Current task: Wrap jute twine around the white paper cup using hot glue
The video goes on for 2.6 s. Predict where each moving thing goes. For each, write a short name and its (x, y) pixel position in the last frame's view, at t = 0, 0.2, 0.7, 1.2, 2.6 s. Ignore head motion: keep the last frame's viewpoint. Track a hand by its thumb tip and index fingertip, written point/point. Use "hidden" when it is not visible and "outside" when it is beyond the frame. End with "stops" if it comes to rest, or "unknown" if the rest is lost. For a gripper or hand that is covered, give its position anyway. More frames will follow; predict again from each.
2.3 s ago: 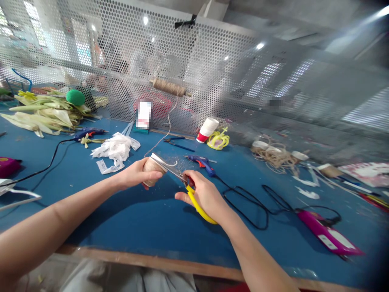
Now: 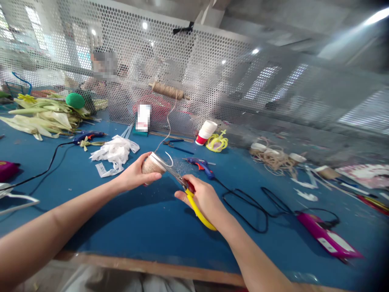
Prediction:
left hand: (162, 174)/(154, 154) (154, 161)/(156, 156) (159, 171)/(159, 160) (158, 170)/(154, 153) (156, 167)/(159, 160)

